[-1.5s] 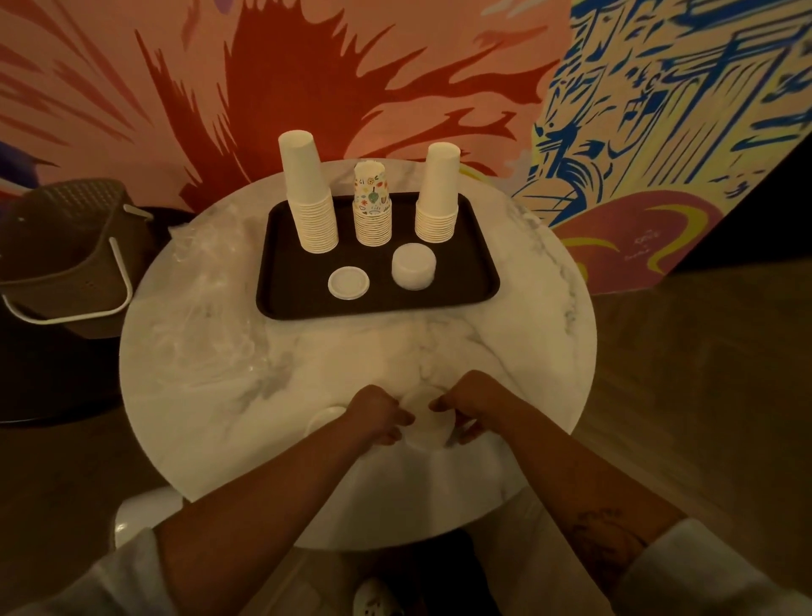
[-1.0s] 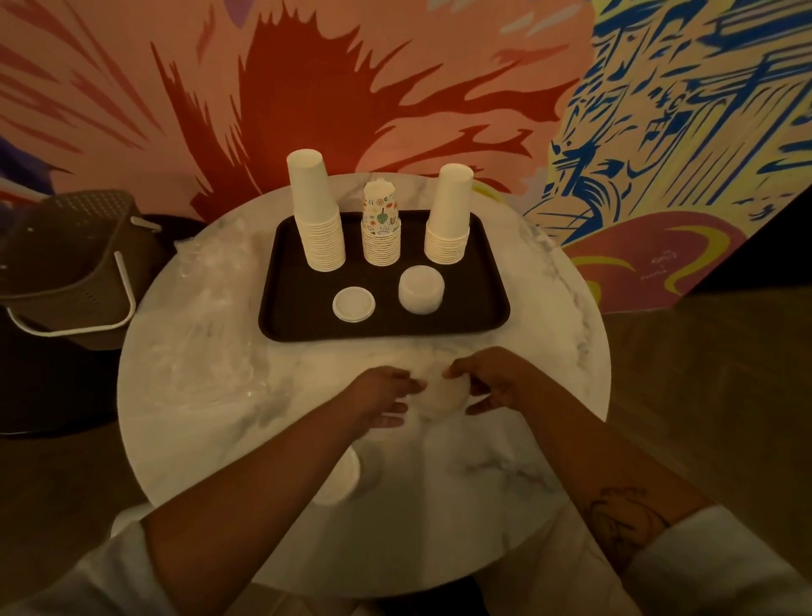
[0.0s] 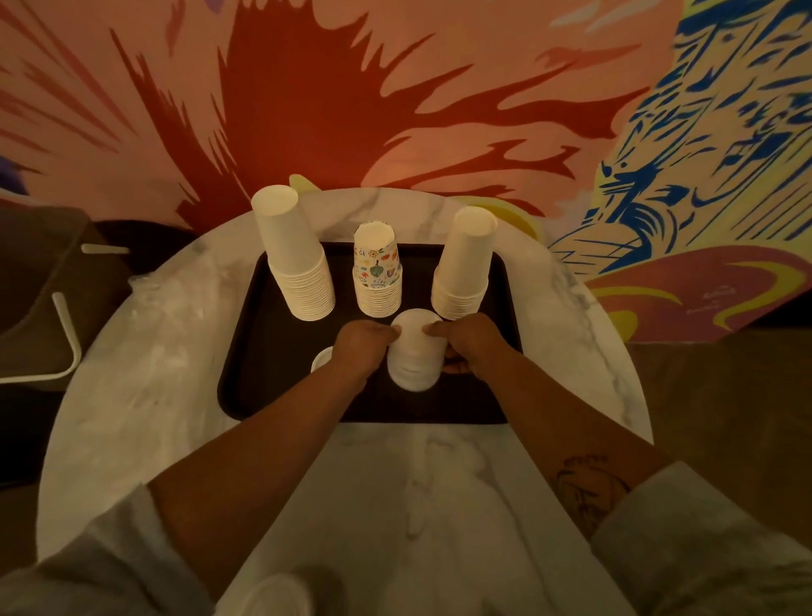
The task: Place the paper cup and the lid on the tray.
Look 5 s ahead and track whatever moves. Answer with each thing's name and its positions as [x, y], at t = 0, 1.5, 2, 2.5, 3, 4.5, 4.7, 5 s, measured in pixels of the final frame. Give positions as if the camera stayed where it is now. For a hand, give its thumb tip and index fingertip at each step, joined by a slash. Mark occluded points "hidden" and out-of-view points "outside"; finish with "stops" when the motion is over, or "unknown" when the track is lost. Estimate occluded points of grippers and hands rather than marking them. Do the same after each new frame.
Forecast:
stack of translucent lids: [416, 335] [417, 356] stops
stack of white lids: [277, 599] outside [273, 607] [314, 389] [326, 361] [335, 365] stops
left hand: [398, 325]/[394, 334] outside [258, 610]/[253, 604] [294, 390]/[287, 384] [314, 357]/[307, 355] [356, 377]/[334, 328] [337, 335]/[303, 317] [311, 251]/[241, 203]
right hand: [423, 329]/[438, 325] outside/[310, 600] [282, 611]/[299, 586] [327, 376]/[348, 362] [341, 347]/[356, 331] [388, 345]/[402, 322] [397, 302]/[423, 283] [367, 269]/[379, 201]

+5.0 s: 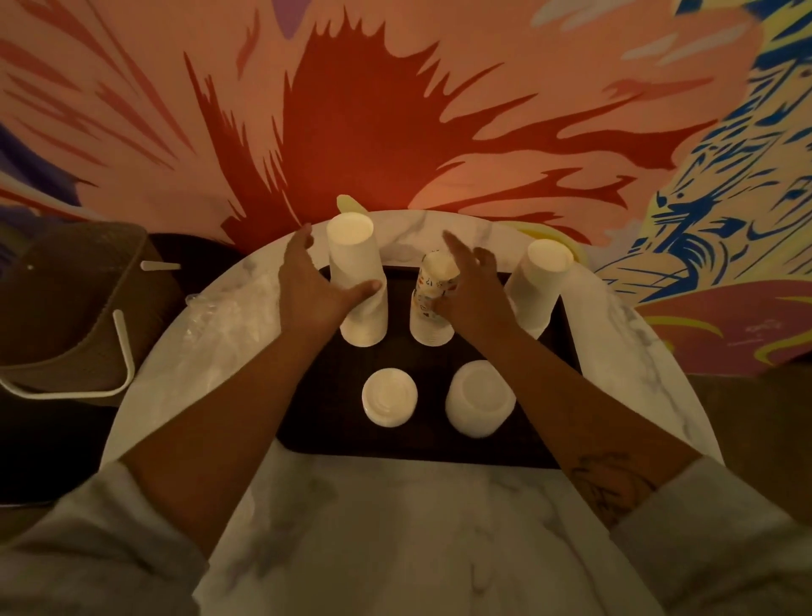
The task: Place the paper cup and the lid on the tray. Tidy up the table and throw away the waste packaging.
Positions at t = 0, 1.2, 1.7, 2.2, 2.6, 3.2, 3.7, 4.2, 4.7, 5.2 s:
stack of patterned paper cups: [433, 300] [386, 266] [381, 290] [373, 294] stops
tall stack of white paper cups: [359, 279] [405, 314] [445, 293] [442, 285] [449, 280] stops
left hand: [378, 279]/[309, 228] [393, 248]/[411, 230] [382, 279]/[401, 238] [374, 290]/[386, 234] [366, 325]/[364, 269] [372, 452]/[373, 402] [405, 364]/[399, 263] [387, 385]/[368, 298] [219, 547]/[230, 480] [210, 565]/[220, 499]
right hand: [432, 300]/[449, 231] [392, 279]/[384, 229] [442, 261]/[437, 217] [443, 273]/[436, 209] [467, 345]/[478, 292] [473, 433]/[499, 381] [502, 329]/[550, 240] [487, 373]/[522, 299] [299, 470]/[317, 399] [253, 492]/[221, 429]

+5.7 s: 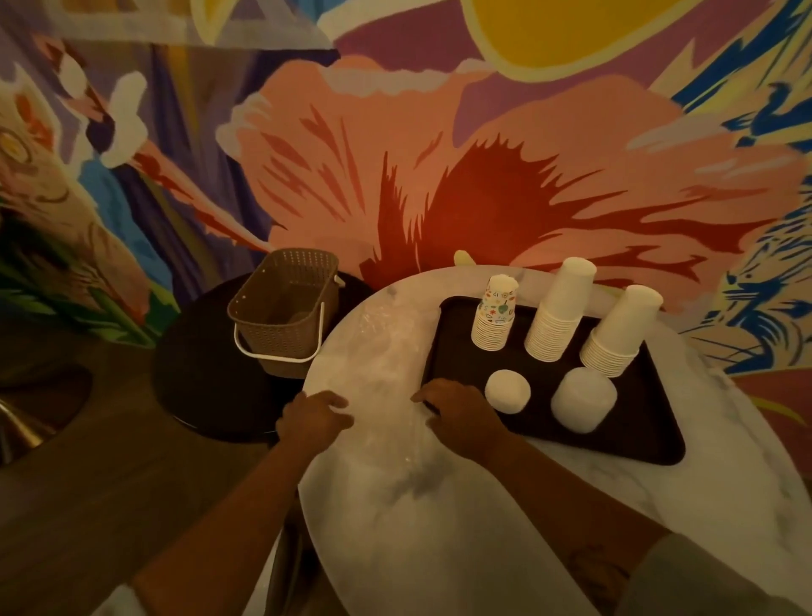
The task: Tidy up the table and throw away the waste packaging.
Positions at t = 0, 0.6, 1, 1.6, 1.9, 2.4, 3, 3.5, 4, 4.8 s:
clear plastic bag: [378, 413] [399, 415] [441, 464] [548, 484] [577, 484] [569, 488] [574, 485] [554, 477] stops
clear plastic bag: hidden hidden [374, 420] [374, 420] [374, 420] [374, 420] [374, 420] [374, 420] [363, 405] [373, 416]
left hand: [351, 417]/[343, 406] [343, 384]/[377, 399] [423, 431]/[434, 448] [509, 484]/[516, 491] [569, 503]/[564, 467] [577, 538]/[540, 451] [555, 517]/[527, 440] [371, 464]/[376, 448] [317, 381]/[352, 424] [327, 425]/[312, 414]
right hand: [425, 415]/[412, 393] [403, 429]/[386, 393] [456, 477]/[446, 461] [570, 480]/[583, 480] [578, 487]/[582, 468] [565, 494]/[565, 497] [590, 490]/[603, 502] [413, 460]/[393, 421] [374, 430]/[372, 429] [395, 387]/[396, 371]

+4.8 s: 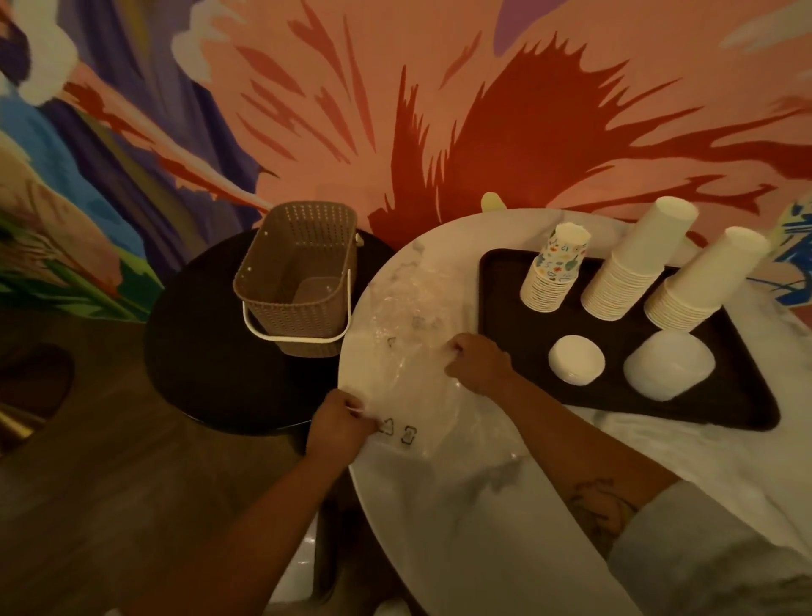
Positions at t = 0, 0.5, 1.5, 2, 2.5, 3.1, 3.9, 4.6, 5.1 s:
clear plastic bag: [425, 400] [608, 436] [643, 471] [649, 476] [677, 473] [677, 473] [677, 473] [677, 473] hidden
clear plastic bag: hidden hidden hidden hidden [440, 418] [429, 399] [436, 409] [569, 407] [671, 466]
left hand: [379, 419]/[362, 409] [560, 398]/[556, 389] [712, 523]/[635, 423] [657, 494]/[621, 427] [463, 472]/[448, 447] [420, 382]/[406, 374] [421, 414]/[395, 410] [545, 399]/[552, 404] [638, 463]/[623, 429]
right hand: [451, 366]/[447, 347] [703, 416]/[698, 449] [690, 476]/[674, 444] [690, 484]/[695, 430] [496, 459]/[471, 423] [450, 447]/[430, 431] [458, 411]/[472, 403] [607, 395]/[601, 404] [737, 451]/[730, 460]

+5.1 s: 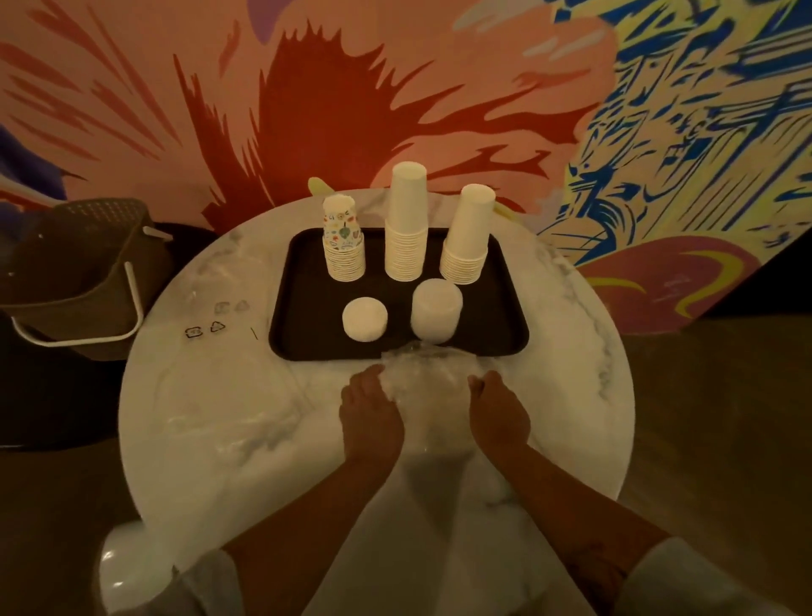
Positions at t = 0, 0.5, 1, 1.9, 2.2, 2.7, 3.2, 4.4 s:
clear plastic bag: hidden hidden hidden hidden [212, 373] [221, 383] [226, 379] [432, 388]
left hand: [395, 398]/[384, 372] [442, 424]/[427, 374] [448, 435]/[407, 367] [212, 456]/[215, 400] [188, 429]/[196, 415] [180, 405]/[173, 373] [187, 359]/[198, 370] [384, 383]/[373, 363]
right hand: [476, 372]/[482, 383] [420, 395]/[423, 385] [442, 402]/[448, 372] [295, 391]/[298, 379] [245, 433]/[252, 381] [245, 401]/[193, 351] [235, 357]/[218, 395] [480, 378]/[514, 367]

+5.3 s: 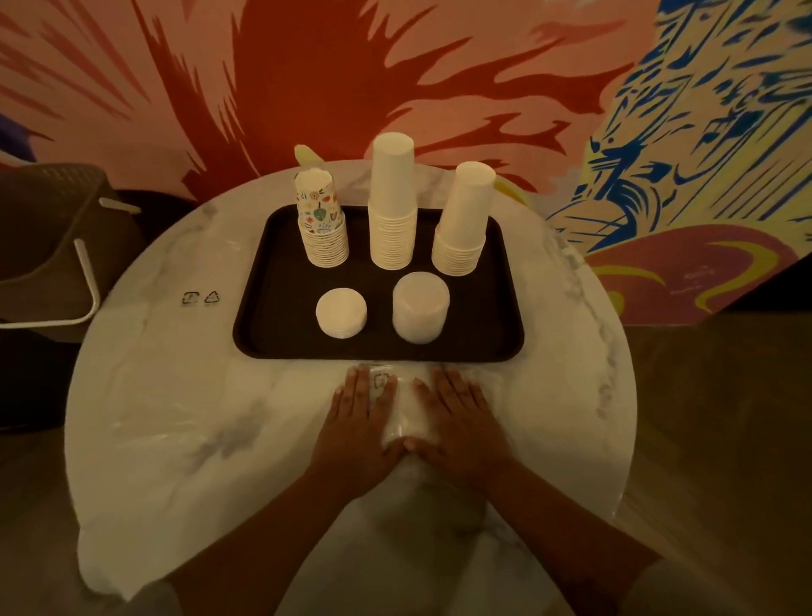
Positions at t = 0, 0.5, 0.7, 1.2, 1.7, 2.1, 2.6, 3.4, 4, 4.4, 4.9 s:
clear plastic bag: [403, 409] [387, 414] [367, 418] [367, 418] [367, 418] [367, 418] [367, 418] hidden hidden hidden hidden
clear plastic bag: [190, 333] [190, 333] [190, 333] [190, 333] [138, 361] [194, 377] [261, 394] [403, 411] [406, 414] [411, 420] [408, 408]
left hand: [415, 432]/[384, 376] [368, 433]/[347, 365] [220, 431]/[220, 378] [130, 409]/[147, 397] [72, 350]/[109, 362] [118, 371]/[141, 362] [180, 455]/[208, 436] [344, 376]/[341, 352] [397, 411]/[387, 373] [398, 411]/[370, 370] [408, 402]/[357, 391]
right hand: [407, 438]/[419, 375] [409, 446]/[425, 372] [356, 400]/[386, 381] [228, 397]/[182, 356] [97, 408]/[88, 408] [180, 379]/[189, 379] [271, 363]/[281, 352] [435, 441]/[476, 414] [384, 419]/[399, 391] [434, 415]/[439, 369] [422, 405]/[463, 376]

